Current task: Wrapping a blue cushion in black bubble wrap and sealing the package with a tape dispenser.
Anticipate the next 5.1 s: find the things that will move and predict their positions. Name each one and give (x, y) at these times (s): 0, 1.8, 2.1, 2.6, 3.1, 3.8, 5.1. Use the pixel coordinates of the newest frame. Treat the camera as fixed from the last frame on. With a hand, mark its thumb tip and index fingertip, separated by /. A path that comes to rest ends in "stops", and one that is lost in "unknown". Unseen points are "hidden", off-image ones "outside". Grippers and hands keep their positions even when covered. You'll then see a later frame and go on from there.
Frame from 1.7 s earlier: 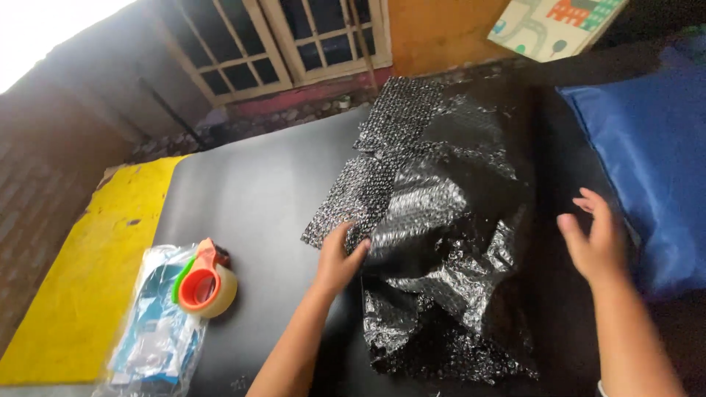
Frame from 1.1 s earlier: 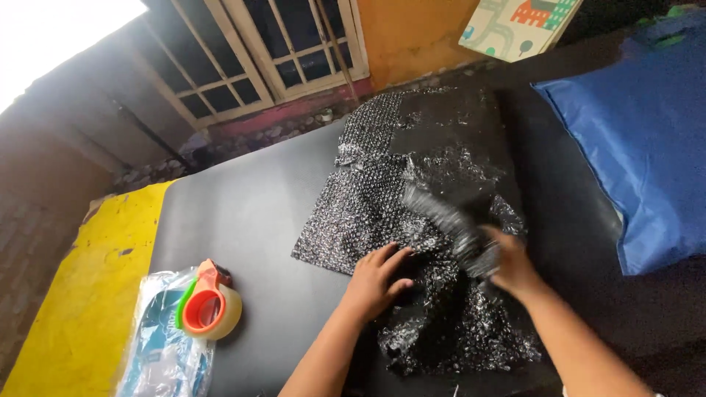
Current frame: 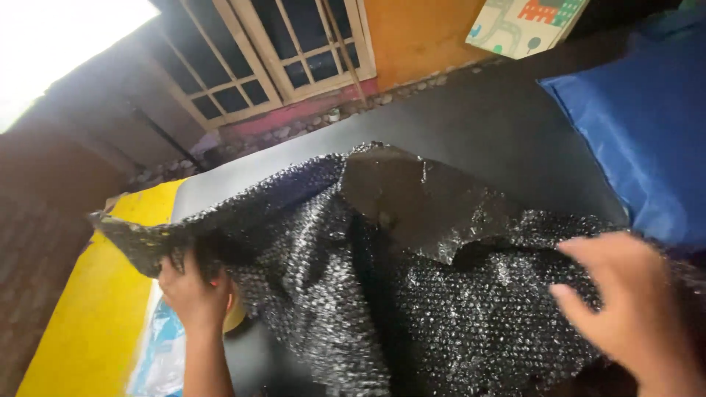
black bubble wrap sheet: (375, 265) (322, 233) (329, 235) (329, 233) (349, 221) (338, 254) (568, 172)
blue cushion with handle: (645, 138) (645, 138) (645, 138) (645, 138) (672, 121) (679, 140) (360, 218)
left hand: (218, 271)/(187, 243) (97, 326)/(71, 316) (299, 310)/(280, 275) (317, 325)/(295, 288) (413, 313)/(404, 256) (559, 345)/(554, 288) (199, 297)/(200, 278)
right hand: (554, 293)/(565, 248) (550, 229)/(553, 200) (474, 204)/(458, 193) (536, 124)/(552, 102) (647, 179)/(665, 191) (535, 201)/(545, 206) (557, 251)/(562, 258)

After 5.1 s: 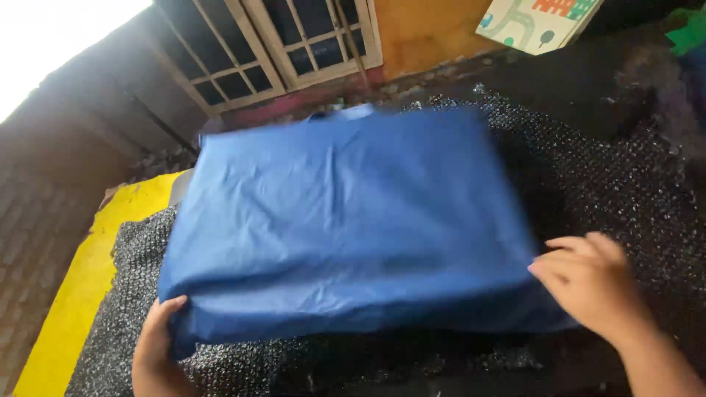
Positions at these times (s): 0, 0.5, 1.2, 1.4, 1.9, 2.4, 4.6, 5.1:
black bubble wrap sheet: (563, 187) (571, 207) (270, 274) (281, 297) (286, 294) (285, 277) (231, 323) (229, 334)
blue cushion with handle: (347, 226) (368, 238) (497, 227) (497, 227) (474, 226) (459, 222) (399, 270) (399, 270)
left hand: (187, 298)/(190, 278) (246, 303)/(211, 272) (342, 310)/(342, 269) (256, 215)/(258, 203) (275, 231)/(283, 232) (247, 188)/(241, 169) outside outside
right hand: (546, 268)/(551, 275) (659, 229)/(659, 218) unknown

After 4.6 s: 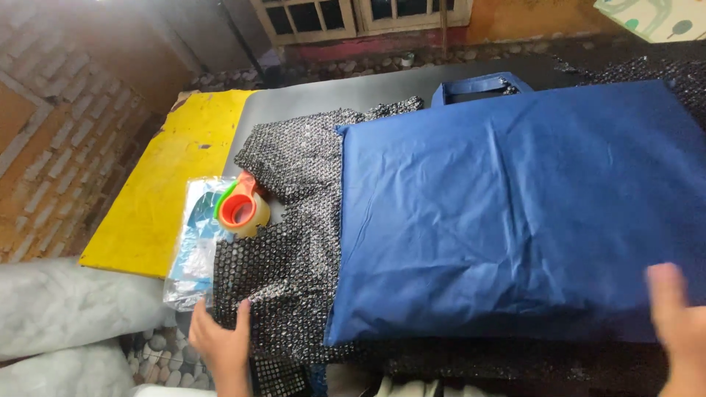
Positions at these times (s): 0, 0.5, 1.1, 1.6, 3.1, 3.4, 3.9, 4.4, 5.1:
black bubble wrap sheet: (298, 237) (294, 246) (391, 251) (390, 266) (392, 241) (410, 225) (407, 211) (418, 213) (428, 222)
orange and green tape dispenser: (242, 208) (242, 208) (242, 208) (260, 205) (194, 234) stops
left hand: (245, 302)/(204, 298) (200, 318)/(204, 301) (475, 322)/(468, 310) (290, 226)/(266, 197) (350, 135)/(353, 123) (432, 136)/(416, 104) (428, 228)/(432, 166) (424, 215)/(421, 179) (426, 213)/(425, 185)
right hand: (622, 274)/(666, 243) (465, 326)/(469, 284) (495, 310)/(487, 269) (437, 295)/(432, 271) (435, 296)/(432, 272) (440, 298)/(437, 274) (455, 274)/(450, 269) outside outside

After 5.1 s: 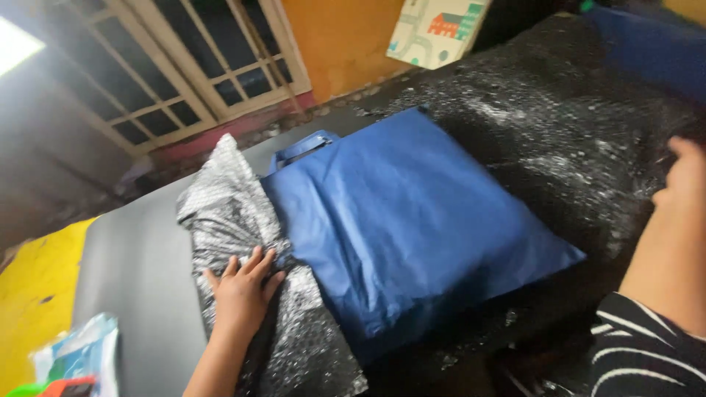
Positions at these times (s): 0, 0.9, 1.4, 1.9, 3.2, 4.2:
black bubble wrap sheet: (276, 287) (354, 255) (350, 254) (363, 245) (347, 242) (332, 241)
left hand: (281, 276)/(273, 252) (274, 285)/(270, 259) (264, 301)/(254, 257) (279, 289)/(263, 243) (263, 263)/(257, 250) (266, 384)/(260, 385)
right hand: (668, 133)/(663, 135) (312, 295)/(310, 276) (303, 209)/(295, 199) (374, 139)/(397, 133) (239, 251)/(226, 243) (242, 274)/(232, 253)

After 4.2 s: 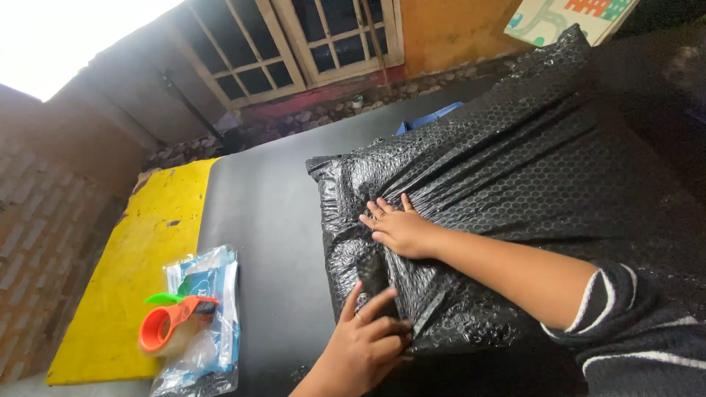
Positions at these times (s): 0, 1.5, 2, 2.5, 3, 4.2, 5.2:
black bubble wrap sheet: (485, 221) (492, 223) (490, 217) (498, 223) (479, 225) (483, 197) (509, 250)
left hand: (408, 349)/(402, 348) (373, 258)/(366, 223) (373, 249)/(374, 224) (375, 243)/(339, 201) (411, 269)/(376, 217) (418, 265)/(381, 214) (414, 276)/(379, 216)
right hand: (372, 236)/(359, 214) (373, 225)/(369, 222) (359, 227)/(347, 224) (360, 230)/(350, 201) (534, 59)/(544, 45) (399, 263)/(375, 206) (388, 268)/(383, 212)

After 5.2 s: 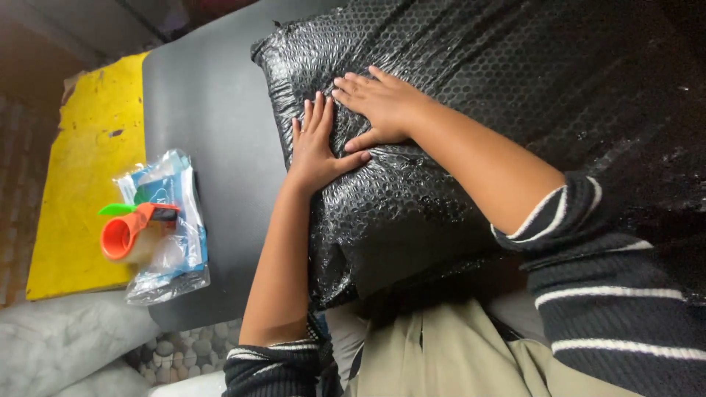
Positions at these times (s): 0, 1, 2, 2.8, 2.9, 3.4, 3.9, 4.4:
black bubble wrap sheet: (474, 127) (457, 95) (449, 90) (456, 88) (460, 90) (456, 84) stops
orange and green tape dispenser: (132, 233) (135, 227) (128, 219) (327, 70) (343, 69) (330, 86) (337, 78) (342, 82)
left hand: (371, 161)/(331, 98) (173, 220)/(107, 222) (139, 213)/(132, 227) (296, 94)/(298, 69) (313, 92)/(315, 68) (337, 113)/(327, 92) (346, 110)/(348, 98) (383, 124)/(347, 97)
right hand: (341, 153)/(336, 93) (344, 154)/(332, 97) (343, 152)/(328, 93) outside/(320, 58) outside/(318, 59) (350, 47)/(332, 0) (345, 54)/(340, 25) (346, 46)/(354, 40)

